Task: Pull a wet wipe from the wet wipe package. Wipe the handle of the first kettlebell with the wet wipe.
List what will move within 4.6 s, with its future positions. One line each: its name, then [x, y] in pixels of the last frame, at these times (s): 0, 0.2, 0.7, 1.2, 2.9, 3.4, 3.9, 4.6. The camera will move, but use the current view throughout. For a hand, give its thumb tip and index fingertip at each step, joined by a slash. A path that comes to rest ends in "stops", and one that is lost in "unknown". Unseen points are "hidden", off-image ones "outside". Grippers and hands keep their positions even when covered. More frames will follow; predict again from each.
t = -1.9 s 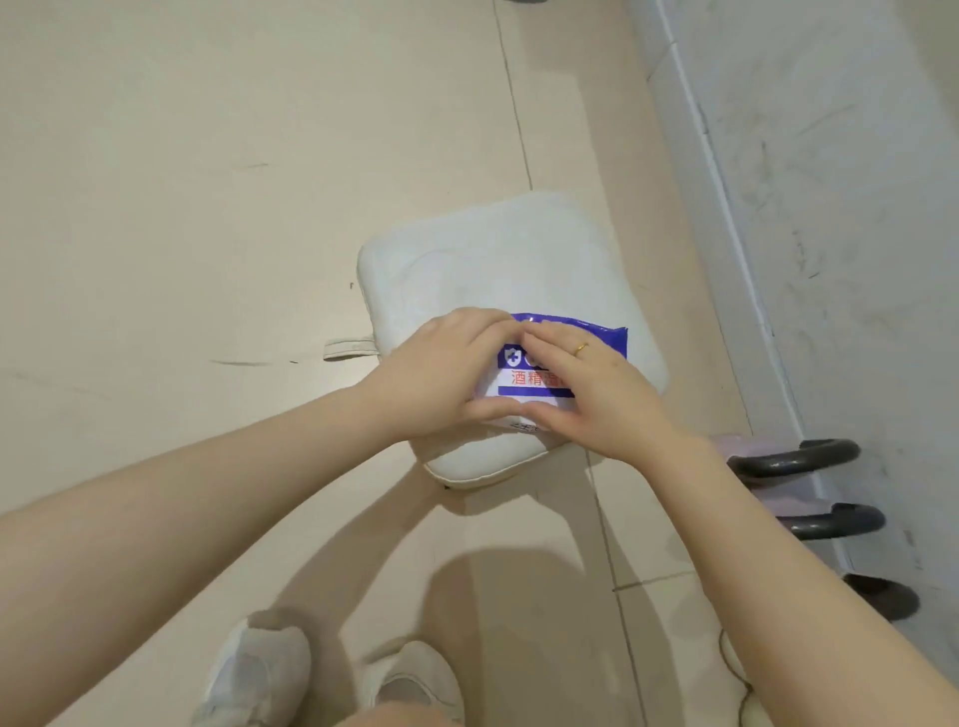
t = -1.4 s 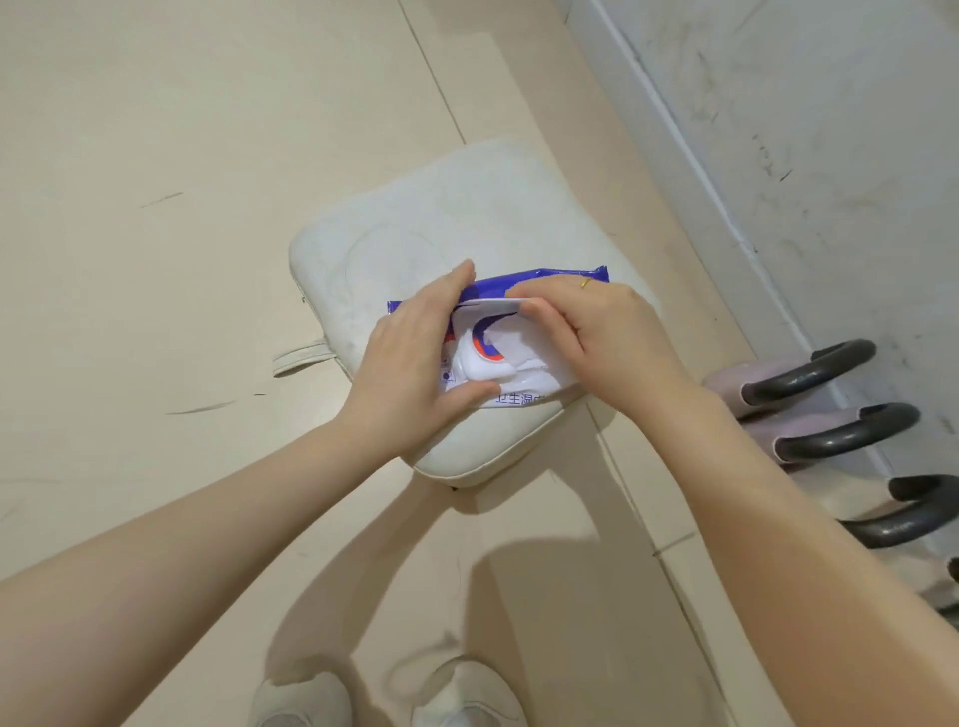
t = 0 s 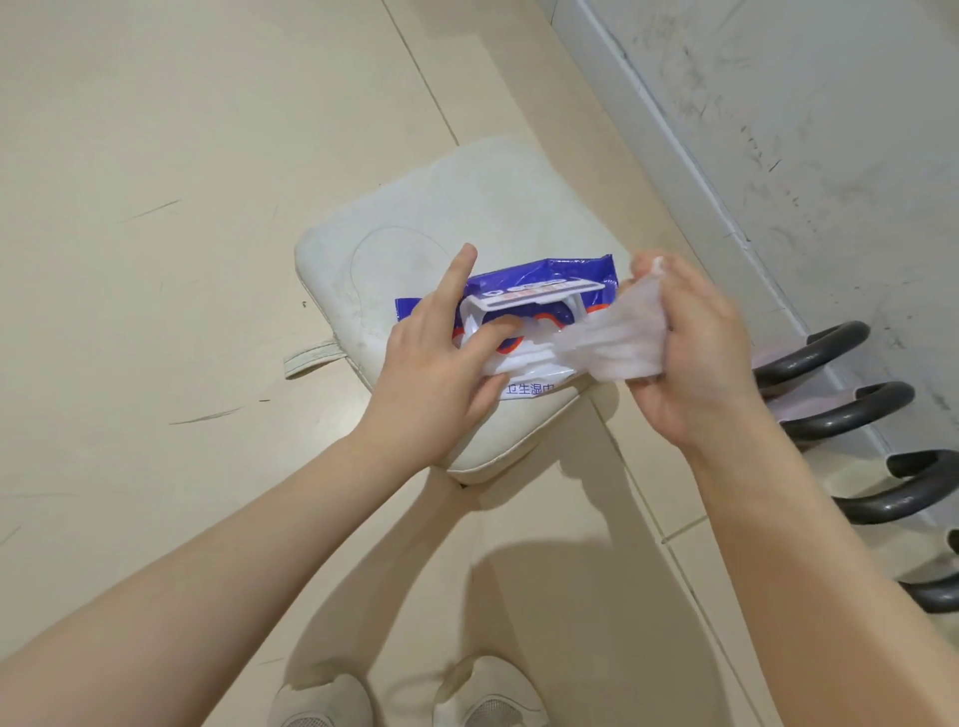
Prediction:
large blue and white wet wipe package: [509, 327] [513, 327] [486, 327] stops
white wet wipe: [617, 336] [690, 339] [687, 441] [826, 478] [768, 355] [746, 370] [750, 376] [792, 365]
left hand: [500, 365]/[515, 323] [487, 352]/[542, 313] [706, 442]/[687, 393] [797, 466]/[795, 463] [769, 315]/[750, 308] [749, 298]/[763, 319] [755, 389]/[750, 376] [726, 343]/[711, 308]
right hand: [642, 263]/[635, 275] [705, 274]/[706, 280] [702, 373]/[662, 388] [873, 456]/[837, 452] [788, 347]/[779, 357] [751, 386]/[788, 370] [759, 381]/[772, 366] [727, 387]/[733, 373]

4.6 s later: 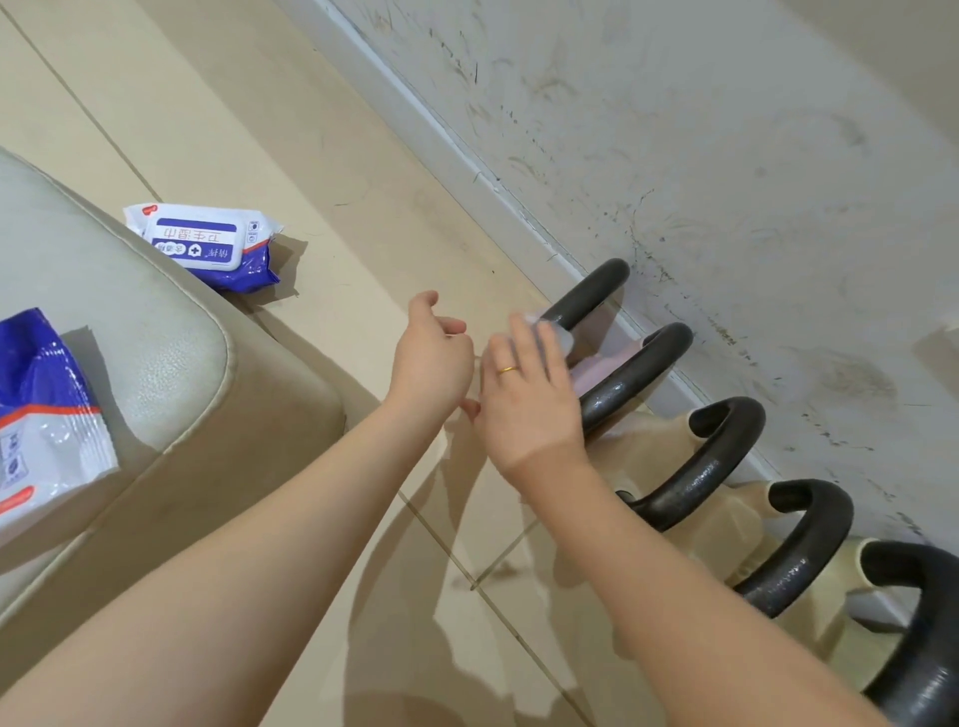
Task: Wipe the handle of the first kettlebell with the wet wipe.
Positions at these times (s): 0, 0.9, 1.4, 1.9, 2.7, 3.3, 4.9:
white wet wipe: [551, 336] [543, 328] [596, 261] [562, 317] [585, 291] [751, 360] [600, 364]
pink kettlebell with black handle: [581, 304] [581, 304] [537, 339] [538, 343] [553, 306] [566, 307] [569, 301]
left hand: [453, 336]/[437, 288] [452, 328]/[457, 304] [546, 350]/[531, 310] [540, 367]/[537, 351] [542, 362]/[532, 359] [541, 352]/[561, 308] [535, 377]/[562, 372]
right hand: [477, 389]/[494, 362] [558, 275]/[575, 279] [553, 296]/[546, 299] [569, 279]/[553, 299] [561, 294]/[540, 305] [807, 351]/[759, 356] [596, 346]/[586, 352]

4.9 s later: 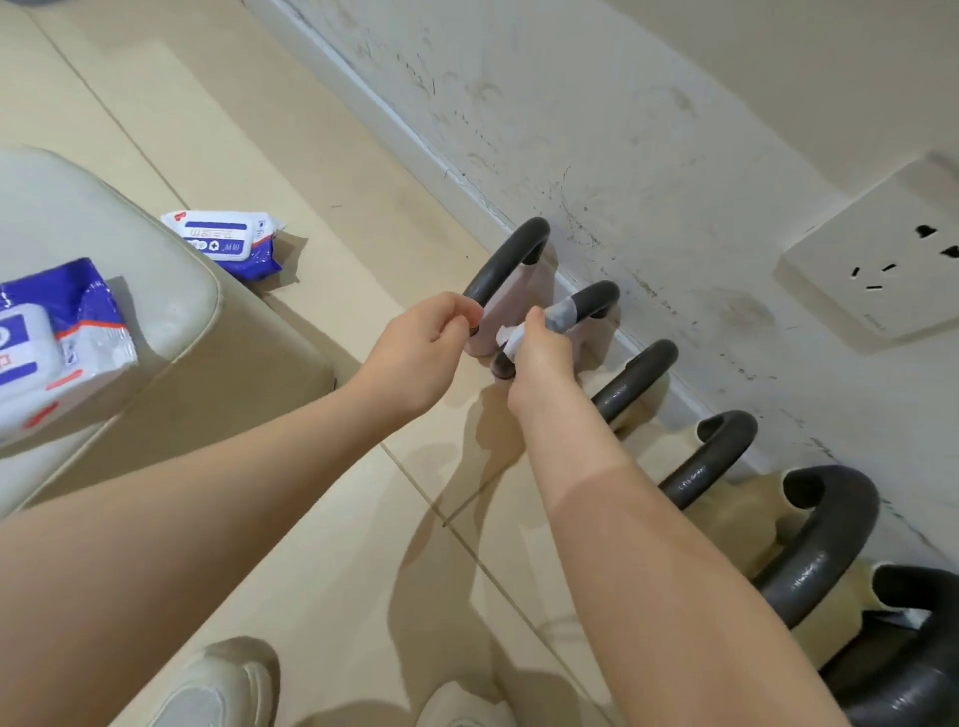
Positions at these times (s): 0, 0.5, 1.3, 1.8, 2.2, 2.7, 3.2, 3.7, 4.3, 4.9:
white wet wipe: [542, 322] [536, 341] [526, 354] [540, 317] [543, 311] [558, 311] hidden hidden [525, 328] [569, 349]
pink kettlebell with black handle: [505, 285] [505, 285] [505, 285] [505, 285] [505, 285] [505, 285] [505, 285] [505, 285] [510, 274] [520, 269]
pink kettlebell with black handle: [557, 330] [565, 323] [561, 330] [573, 318] [549, 334] [537, 348] [527, 364] [543, 339] stops
left hand: [454, 313]/[484, 313] [563, 294]/[564, 319] [585, 317]/[558, 330] [569, 258]/[570, 303] [544, 259]/[549, 319] [543, 331]/[532, 336] [535, 387]/[517, 385] [544, 359]/[527, 367] [495, 314]/[489, 282] [484, 299]/[497, 244]
right hand: [533, 304]/[534, 315] [545, 337]/[560, 347] [523, 344]/[521, 342] [539, 316]/[599, 289] [544, 305]/[558, 308] [571, 289]/[561, 317] [541, 288]/[554, 343] [577, 284]/[579, 297] [546, 323]/[554, 315] [579, 322]/[571, 307]

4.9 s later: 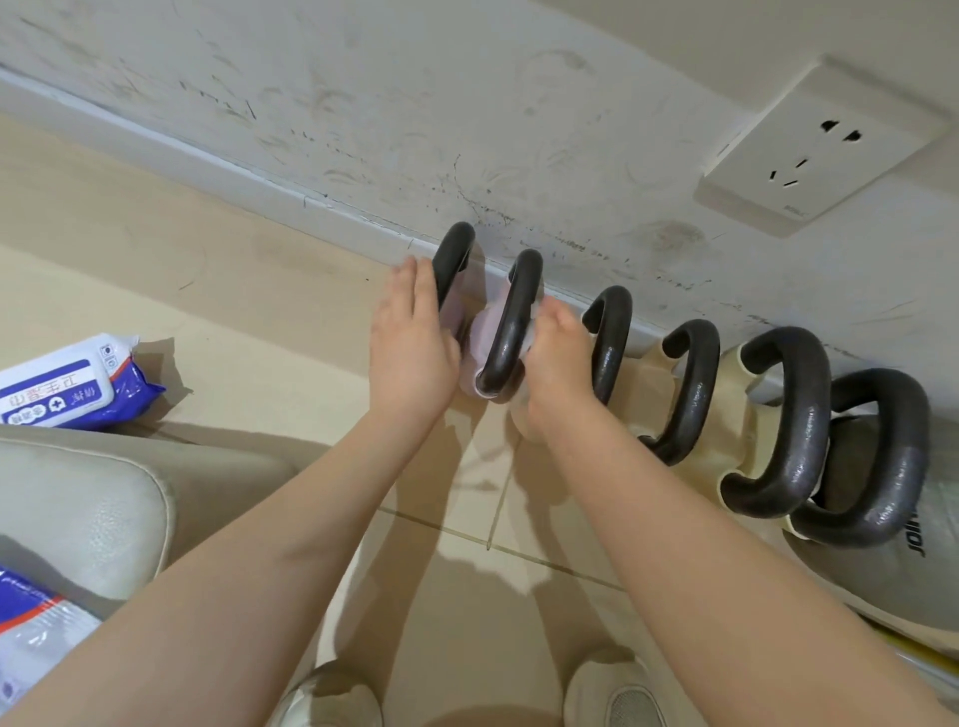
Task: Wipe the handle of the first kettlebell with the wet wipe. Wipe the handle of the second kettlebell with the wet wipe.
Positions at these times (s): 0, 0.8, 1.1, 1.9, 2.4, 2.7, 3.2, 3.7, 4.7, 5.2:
white wet wipe: [542, 337] [647, 344] [575, 405] [603, 379] [594, 365] [595, 364] [574, 420] hidden hidden [606, 336]
pink kettlebell with black handle: [453, 277] [445, 307] stops
pink kettlebell with black handle: [503, 330] [557, 315] stops
cream kettlebell with black handle: [607, 345] [607, 345] [607, 345] [607, 345] [585, 370] [594, 363] [597, 363] [595, 347] [597, 361] [593, 379]
left hand: [434, 324]/[417, 262] [583, 337]/[604, 357] [567, 319]/[590, 358] [590, 364]/[579, 376] [567, 326]/[581, 326] [586, 330]/[599, 352] [584, 343]/[606, 372] [520, 305]/[555, 343] [611, 361]/[603, 363] [565, 325]/[591, 355]
right hand: [532, 305]/[514, 293] [685, 326]/[677, 314] [602, 374]/[586, 371] [625, 359]/[610, 362] [590, 355]/[568, 357] [585, 359]/[568, 362] [565, 425]/[604, 381] [537, 435]/[568, 412] [566, 458]/[549, 423] [595, 398]/[592, 326]

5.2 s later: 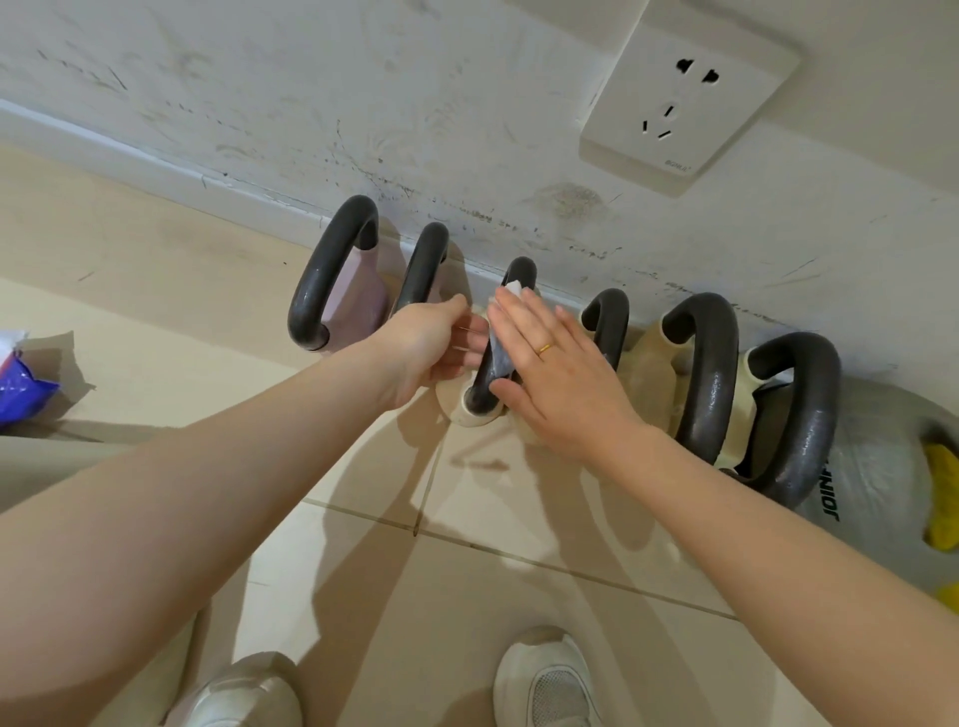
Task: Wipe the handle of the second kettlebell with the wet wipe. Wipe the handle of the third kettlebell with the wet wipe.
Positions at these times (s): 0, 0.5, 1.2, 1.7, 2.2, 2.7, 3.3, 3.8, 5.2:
white wet wipe: [506, 307] hidden hidden [526, 264] [483, 305] [542, 294] [481, 417] [458, 358] [531, 413]
cream kettlebell with black handle: [494, 352] [497, 358] [486, 362] [487, 340] [493, 343] [499, 339] [497, 343] [508, 319] [495, 353]
left hand: [466, 297]/[493, 328] [515, 353]/[502, 362] [497, 389]/[500, 398] [499, 361]/[501, 376] [503, 362]/[501, 378] [519, 353]/[505, 337] [507, 333]/[516, 334] [459, 263]/[484, 304] [493, 334]/[511, 329]
right hand: [495, 372]/[495, 297] [504, 309]/[484, 307] [479, 252]/[498, 310] [558, 228]/[508, 257] [538, 282]/[479, 299] [577, 267]/[527, 284] [469, 411]/[474, 379] [454, 374]/[475, 332] [541, 406]/[513, 393]

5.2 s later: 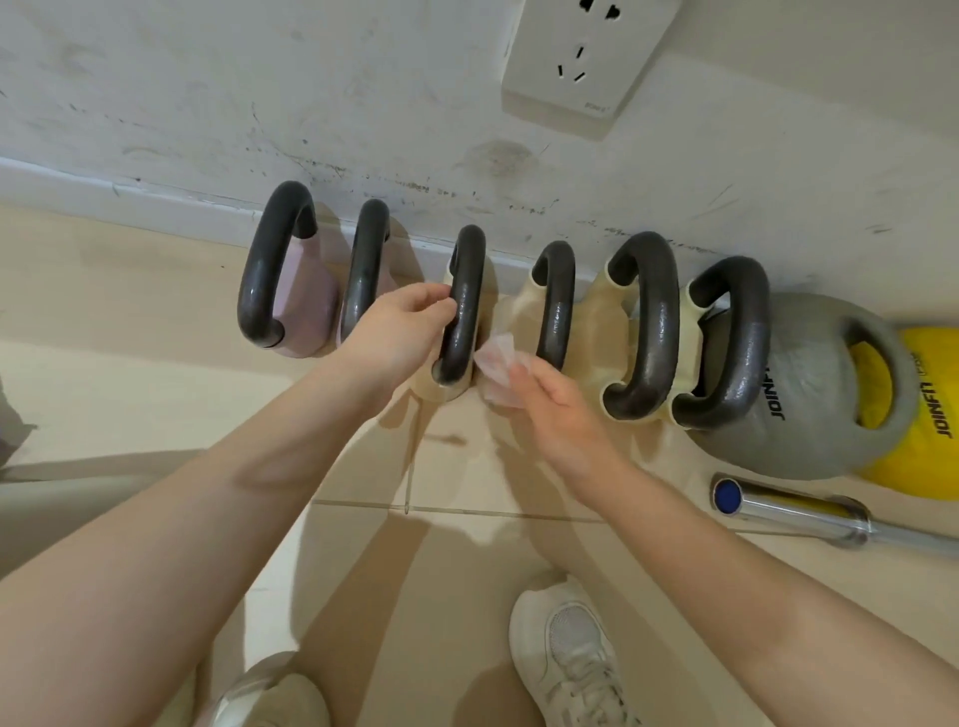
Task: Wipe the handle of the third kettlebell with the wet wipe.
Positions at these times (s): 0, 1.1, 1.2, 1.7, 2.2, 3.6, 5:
white wet wipe: [499, 367] [666, 312] [635, 290] [577, 323] [566, 333] [570, 251] hidden
cream kettlebell with black handle: [456, 315] [482, 291] stops
left hand: [450, 298]/[467, 291] [537, 334]/[538, 315] [559, 336]/[548, 327] [539, 341]/[570, 320] [545, 343]/[555, 318] [569, 318]/[566, 317] [530, 385]/[506, 315]
right hand: [508, 358]/[479, 352] [672, 293]/[672, 305] [626, 286]/[638, 297] [574, 309]/[555, 304] [566, 311]/[540, 313] [565, 256]/[549, 249] [543, 368]/[541, 358]

